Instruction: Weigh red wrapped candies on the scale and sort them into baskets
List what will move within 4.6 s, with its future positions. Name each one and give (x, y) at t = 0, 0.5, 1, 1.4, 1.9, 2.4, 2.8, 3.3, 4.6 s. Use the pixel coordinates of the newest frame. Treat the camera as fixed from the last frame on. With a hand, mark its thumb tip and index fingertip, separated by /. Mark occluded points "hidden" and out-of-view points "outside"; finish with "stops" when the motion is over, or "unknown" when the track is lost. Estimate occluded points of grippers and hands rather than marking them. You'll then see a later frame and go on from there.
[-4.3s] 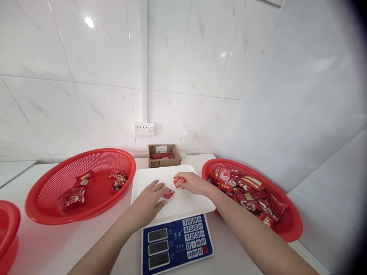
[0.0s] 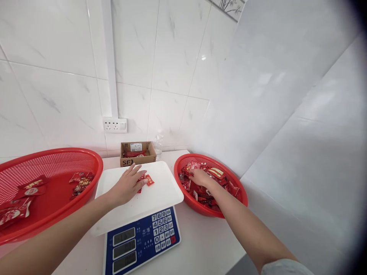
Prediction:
red and black candy: hidden hidden hidden (179, 165) (146, 193) (143, 187) (143, 184) (146, 186) (143, 188)
left hand: (147, 179)/(147, 173) (149, 189)/(149, 176) (141, 191)/(140, 176) (146, 186)/(146, 174) (146, 194)/(143, 175) (149, 194)/(145, 174) (149, 190)/(145, 175) (151, 188)/(146, 173) (142, 193)/(142, 175)

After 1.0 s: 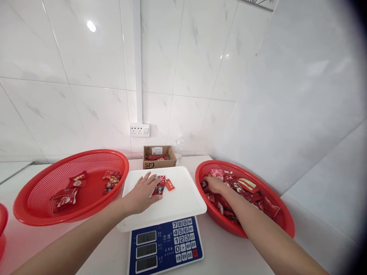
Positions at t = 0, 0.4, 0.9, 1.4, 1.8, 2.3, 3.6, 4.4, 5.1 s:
red and black candy: hidden (201, 173) (168, 198) (165, 192) (165, 188) (168, 191) stops
red candy with white lettering: hidden hidden hidden hidden hidden hidden hidden (175, 176) (165, 182)
left hand: (162, 195)/(161, 180) (167, 190)/(167, 178) (167, 198)/(164, 179) (170, 198)/(165, 178) (170, 195)/(166, 179) (171, 192)/(167, 177) (163, 197)/(163, 179) stops
right hand: (207, 190)/(203, 184) (201, 176)/(200, 168) (171, 190)/(165, 183) (169, 196)/(164, 189) (169, 190)/(167, 186) (174, 183)/(168, 182) (207, 180)/(206, 180) (179, 173)/(174, 173) (176, 195)/(171, 185)

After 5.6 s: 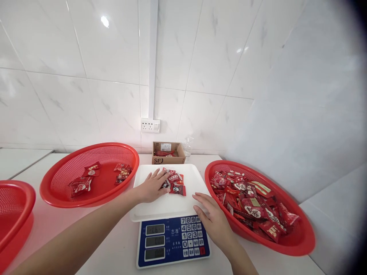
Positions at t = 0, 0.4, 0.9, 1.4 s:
left hand: (171, 187)/(171, 173) (188, 187)/(183, 173) (179, 180)/(178, 167) (113, 202)/(118, 185)
right hand: (196, 205)/(191, 196) (195, 205)/(190, 197) (198, 205)/(193, 196) (189, 202)/(184, 194)

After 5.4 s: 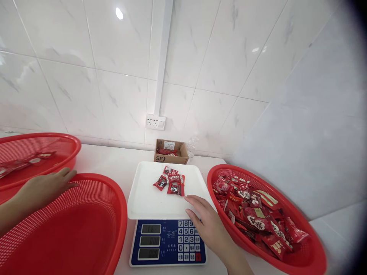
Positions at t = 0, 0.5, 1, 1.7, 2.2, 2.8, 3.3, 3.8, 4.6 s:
red and white patterned candy: (170, 171) (170, 171) (170, 171) (170, 171) (170, 171) (170, 171) (170, 171) (175, 172) (165, 187)
red and black candy: (161, 183) (161, 183) (161, 183) (161, 183) (141, 172) (113, 164) stops
red and black candy: (175, 189) (174, 189) (167, 191) (114, 180) stops
red candy with white lettering: (174, 179) (174, 179) (174, 179) (174, 179) (174, 179) (177, 178) (150, 178) (124, 179) (124, 179)
right hand: (189, 209)/(183, 198) (177, 194)/(172, 185) (162, 197)/(162, 188) (187, 200)/(185, 191) (188, 202)/(184, 195) (189, 200)/(184, 195) (189, 201)/(185, 198) (180, 184)/(178, 178) (183, 177)/(180, 180)

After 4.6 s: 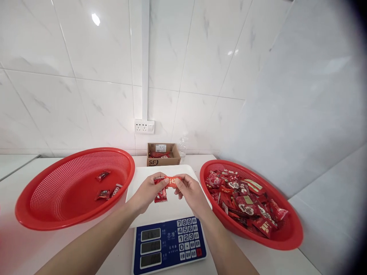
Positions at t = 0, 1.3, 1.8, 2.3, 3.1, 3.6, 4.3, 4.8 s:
small orange-red candy: (173, 182) hidden hidden hidden hidden hidden (108, 198) (108, 198)
red and white patterned candy: (160, 191) hidden (96, 202) stops
pink-red candy packet: hidden hidden (214, 180) (183, 179) (164, 185) (158, 187) stops
small orange-red candy: hidden hidden hidden hidden hidden hidden (202, 176) (186, 182)
right hand: (176, 178)/(174, 182) (210, 181)/(206, 182) (218, 181)/(217, 180) (191, 180)/(191, 181) (219, 197)/(215, 186) (221, 208)/(213, 189) (203, 179)/(199, 171) (167, 194)/(159, 185)

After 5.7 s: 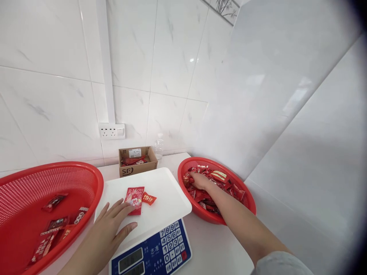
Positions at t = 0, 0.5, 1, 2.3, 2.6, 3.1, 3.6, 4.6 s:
pink-red candy packet: (134, 200) (134, 200) (134, 200) (134, 200) (134, 200) (135, 205) (138, 209) (137, 209)
small orange-red candy: (149, 199) (149, 199) (149, 199) (149, 199) (145, 210) (150, 207) (155, 203) (155, 203)
left hand: (134, 223)/(137, 208) (137, 226)/(140, 210) (136, 226)/(140, 210) (140, 233)/(141, 210) (140, 234)/(140, 212) (141, 244)/(143, 224) (137, 232)/(139, 218) (136, 225)/(142, 214)
right hand: (193, 183)/(189, 175) (195, 172)/(198, 175) (193, 183)/(190, 175) (153, 195)/(148, 185) (148, 212)/(145, 208) (150, 201)/(144, 193) (179, 179)/(176, 173) (199, 171)/(195, 171)

